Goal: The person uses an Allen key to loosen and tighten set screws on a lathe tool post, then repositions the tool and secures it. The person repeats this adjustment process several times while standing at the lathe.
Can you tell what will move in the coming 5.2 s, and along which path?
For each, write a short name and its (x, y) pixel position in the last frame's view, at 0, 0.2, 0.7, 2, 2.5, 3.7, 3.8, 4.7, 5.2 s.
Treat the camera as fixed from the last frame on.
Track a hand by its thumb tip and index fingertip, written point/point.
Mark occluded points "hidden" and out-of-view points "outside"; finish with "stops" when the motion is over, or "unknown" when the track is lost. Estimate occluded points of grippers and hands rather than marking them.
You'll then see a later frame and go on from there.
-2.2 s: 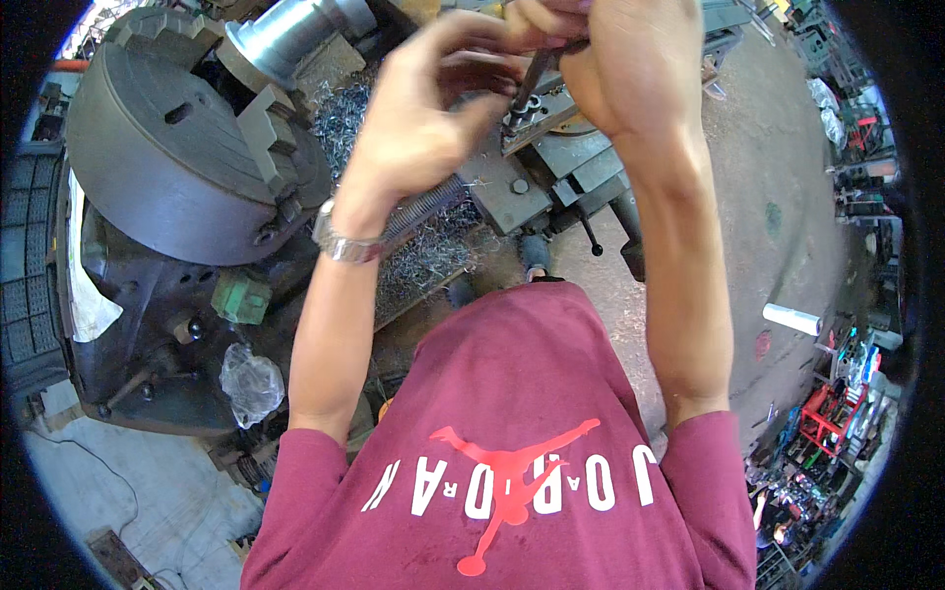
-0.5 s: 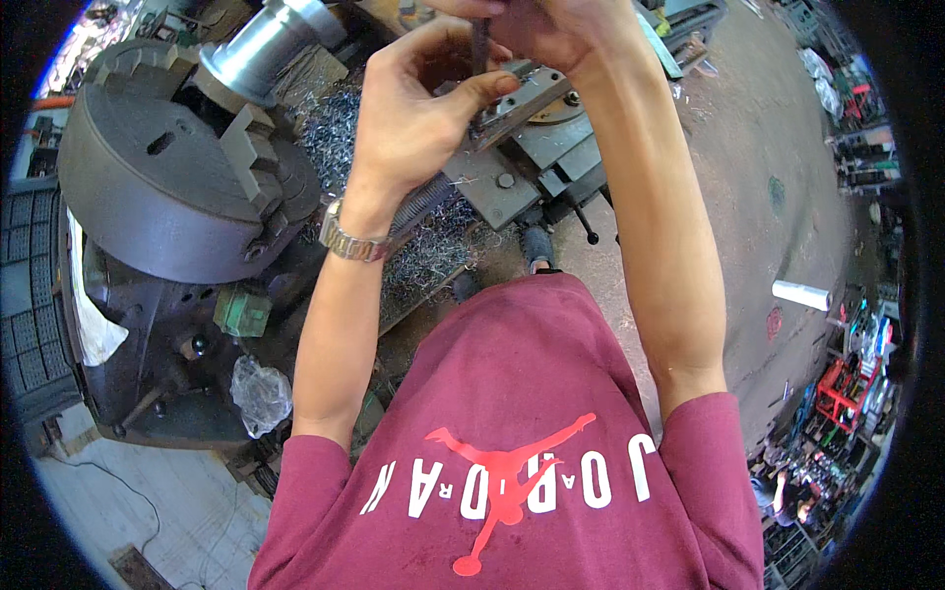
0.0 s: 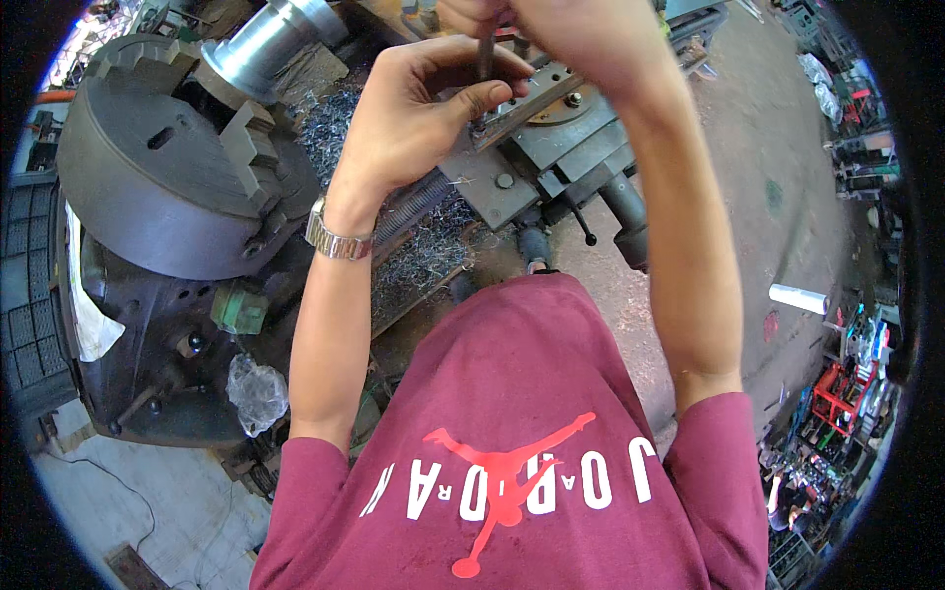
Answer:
large L-shaped Allen key: (486, 52) (494, 39) (473, 26) (478, 45) (498, 45) hidden hidden (549, 125) (560, 129)
socket-head set screw: (478, 127) (480, 106) stops
left hand: (508, 89)/(519, 73) (506, 83)/(520, 65) (502, 74)/(494, 60) (488, 81)/(485, 71) (490, 79)/(504, 57) (501, 56)/outside (496, 54)/outside (479, 72)/(500, 57) (477, 75)/(507, 64)
right hand: outside outside outside outside outside outside outside (593, 193)/(584, 153) (624, 202)/(603, 157)

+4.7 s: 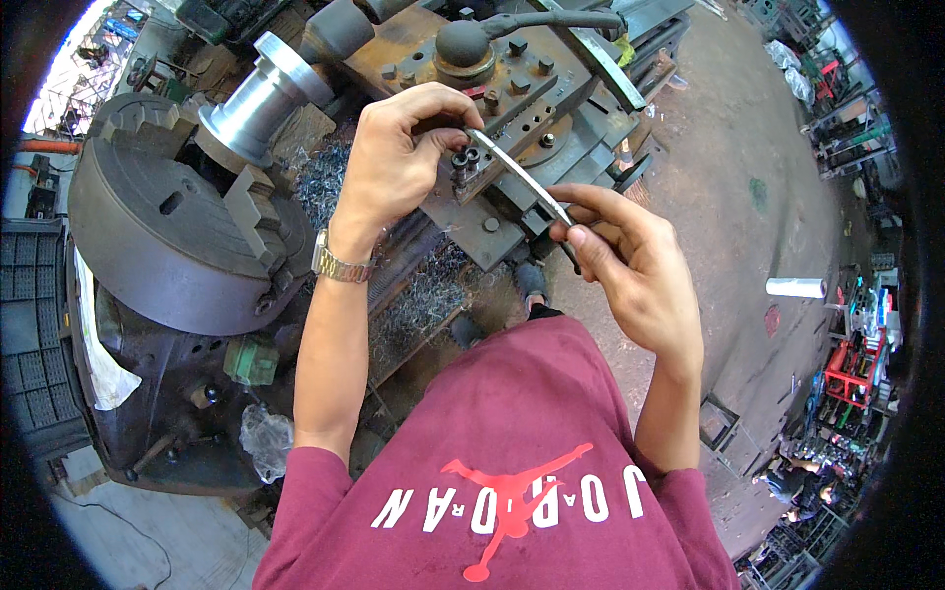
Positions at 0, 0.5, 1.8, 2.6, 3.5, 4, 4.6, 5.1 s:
large L-shaped Allen key: (521, 177) (532, 180) (496, 91) (528, 209) (546, 157) (531, 83) (466, 225) (526, 107)
left hand: (456, 133)/(473, 119) (454, 137)/(479, 124) (476, 166)/(464, 153) (440, 177)/(454, 178) (469, 162)/(476, 153) (467, 132)/(466, 125) (443, 158)/(472, 151) (456, 155)/(460, 139)
right hand: (565, 234)/(555, 198) (593, 238)/(572, 200) outside (643, 261)/(584, 184) (635, 160)/(657, 150) (617, 40)/(615, 43) (480, 345)/(472, 316) (603, 75)/(594, 74)

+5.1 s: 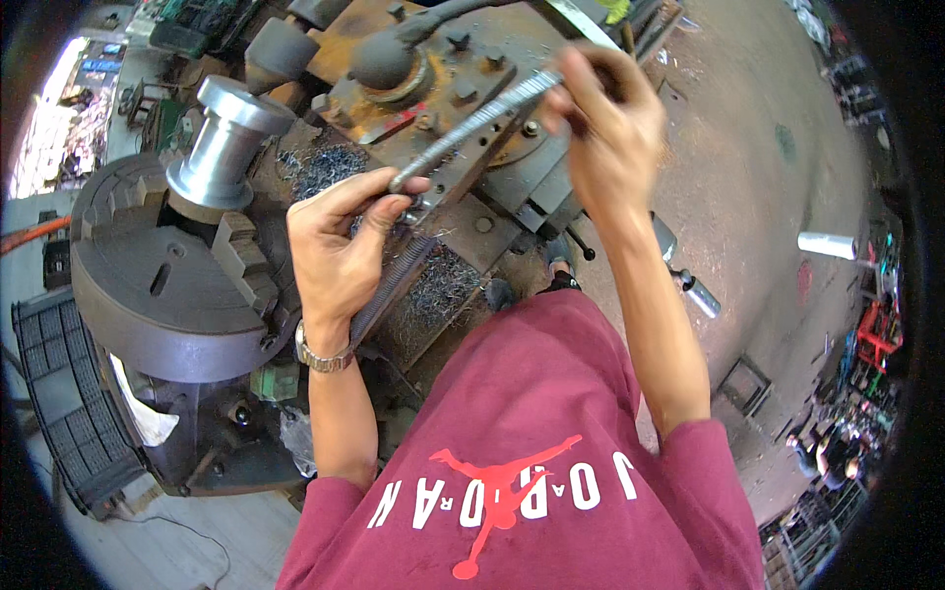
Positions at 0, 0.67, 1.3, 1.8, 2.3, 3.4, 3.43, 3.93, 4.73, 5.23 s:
large L-shaped Allen key: (474, 122) (395, 276) (410, 81) (369, 165) (334, 260) (398, 71) (409, 67) (343, 266) (424, 85) (363, 267)
socket-head set screw: (419, 204) (424, 200) (393, 189) (400, 191) (408, 193) (394, 191) (400, 192) (410, 200) (417, 202) (419, 201)
left hand: (403, 194)/(406, 172) (376, 189)/(390, 181) (346, 162)/(347, 150) (309, 155)/(307, 128) (359, 169)/(359, 151) (356, 175)/(347, 155) (351, 171)/(344, 152) (364, 180)/(361, 166) (364, 180)/(342, 175) (368, 190)/(359, 172)
right hand: (568, 63)/(560, 58) (446, 435)/(453, 417) (519, 6)/(497, 31) (532, 196)/(494, 146) (339, 412)/(340, 392) outside outside (355, 432)/(348, 408) (521, 8)/(483, 23) (395, 437)/(393, 403)

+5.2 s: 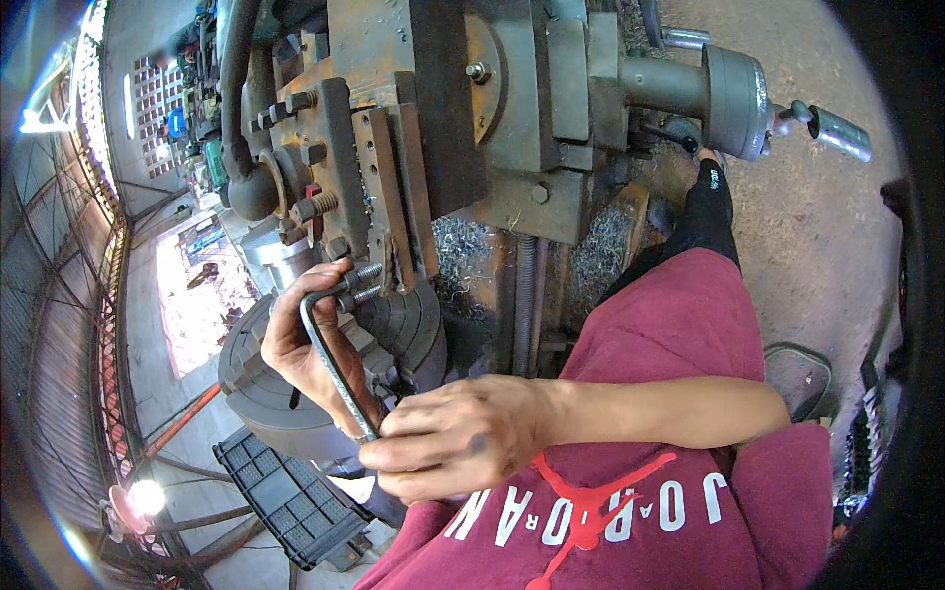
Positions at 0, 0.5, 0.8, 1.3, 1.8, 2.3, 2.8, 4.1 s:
large L-shaped Allen key: (332, 369) (269, 224) (254, 216) (266, 292) (286, 366) (262, 271) hidden (335, 369)
socket-head set screw: (362, 274) (353, 273) (340, 276) (329, 284) (319, 293) (329, 288) hidden (361, 289)
left hand: (327, 291)/(324, 273) (318, 285)/(314, 277) (304, 289)/(301, 276) (281, 306)/(271, 286) (278, 318)/(277, 297) (290, 302)/(281, 283) (294, 307)/(276, 287) (329, 305)/(330, 296)
right hand: (407, 504)/(384, 480) (234, 107)/(256, 121) (221, 95)/(233, 138) (277, 461)/(275, 418) (377, 510)/(366, 476) (215, 104)/(227, 141) (219, 123)/(223, 180) (423, 480)/(402, 445)

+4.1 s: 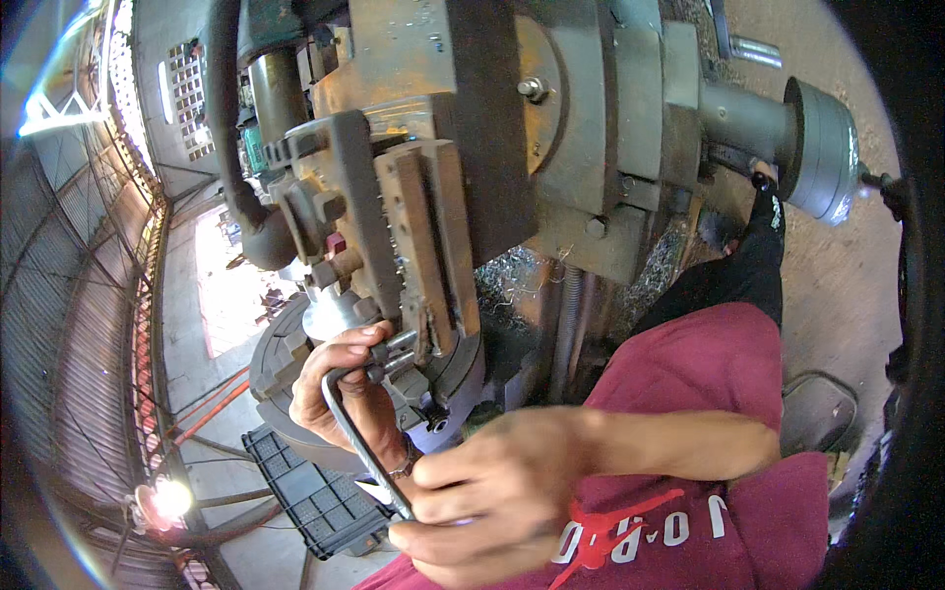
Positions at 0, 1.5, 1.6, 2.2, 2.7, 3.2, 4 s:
large L-shaped Allen key: (359, 445) (405, 350) (385, 359) (430, 416) (429, 351) (435, 363) (428, 363)
long flat steel bar: hidden (240, 113) (240, 113) (240, 113) (240, 113) (304, 34) (169, 577)
left hand: (354, 372)/(356, 351) (378, 333)/(358, 324) (321, 365)/(298, 355) (433, 440)/(461, 433) (442, 381)/(431, 354) (448, 388)/(443, 375) (444, 384)/(439, 381)
right hand: (440, 557)/(423, 528) (485, 454)/(521, 358) (442, 546)/(475, 426) (567, 381)/(539, 340) outside outside outside

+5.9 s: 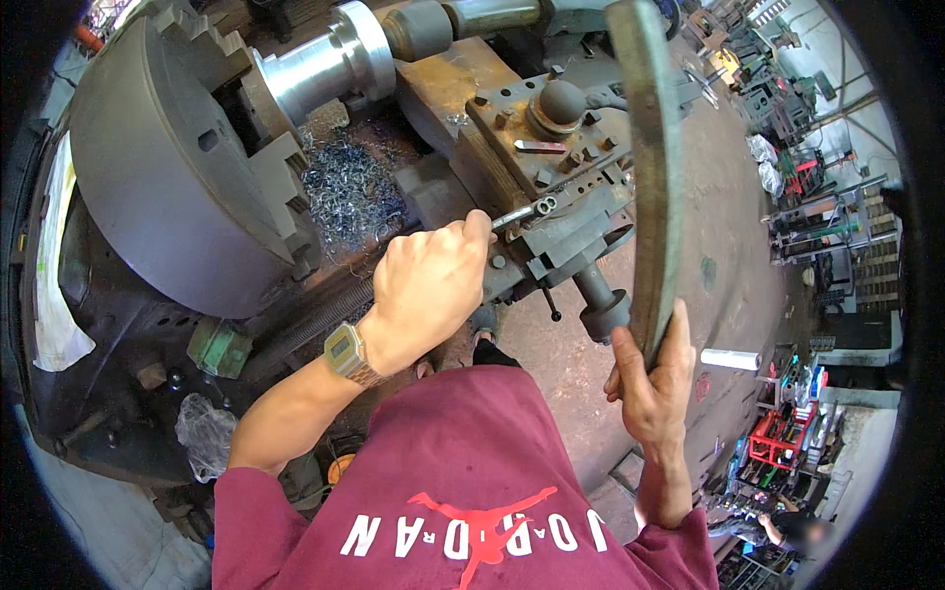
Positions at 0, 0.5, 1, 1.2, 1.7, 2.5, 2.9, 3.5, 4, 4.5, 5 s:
large L-shaped Allen key: (499, 223) (501, 218) (499, 223) (495, 223) (507, 242) (505, 228) (492, 236) (499, 224) stops
long flat steel bar: (656, 177) (651, 163) (676, 165) (647, 172) (560, 189) (596, 182) (615, 184) (602, 182) (726, 197) (652, 190) (599, 181)
left hand: (466, 246)/(470, 236) (472, 239)/(466, 238) (465, 247)/(462, 243) (464, 247)/(460, 242) (475, 262)/(471, 254) (471, 250)/(468, 249) (465, 254)/(456, 252) (471, 246)/(468, 243) stops
right hand: (614, 336)/(640, 313) (610, 306)/(638, 271) (631, 304)/(652, 281) (609, 325)/(632, 300) (569, 331)/(589, 300) (584, 334)/(615, 283) (591, 324)/(611, 304) (585, 342)/(609, 312) (613, 338)/(649, 298) (611, 337)/(634, 318) (592, 329)/(619, 294)

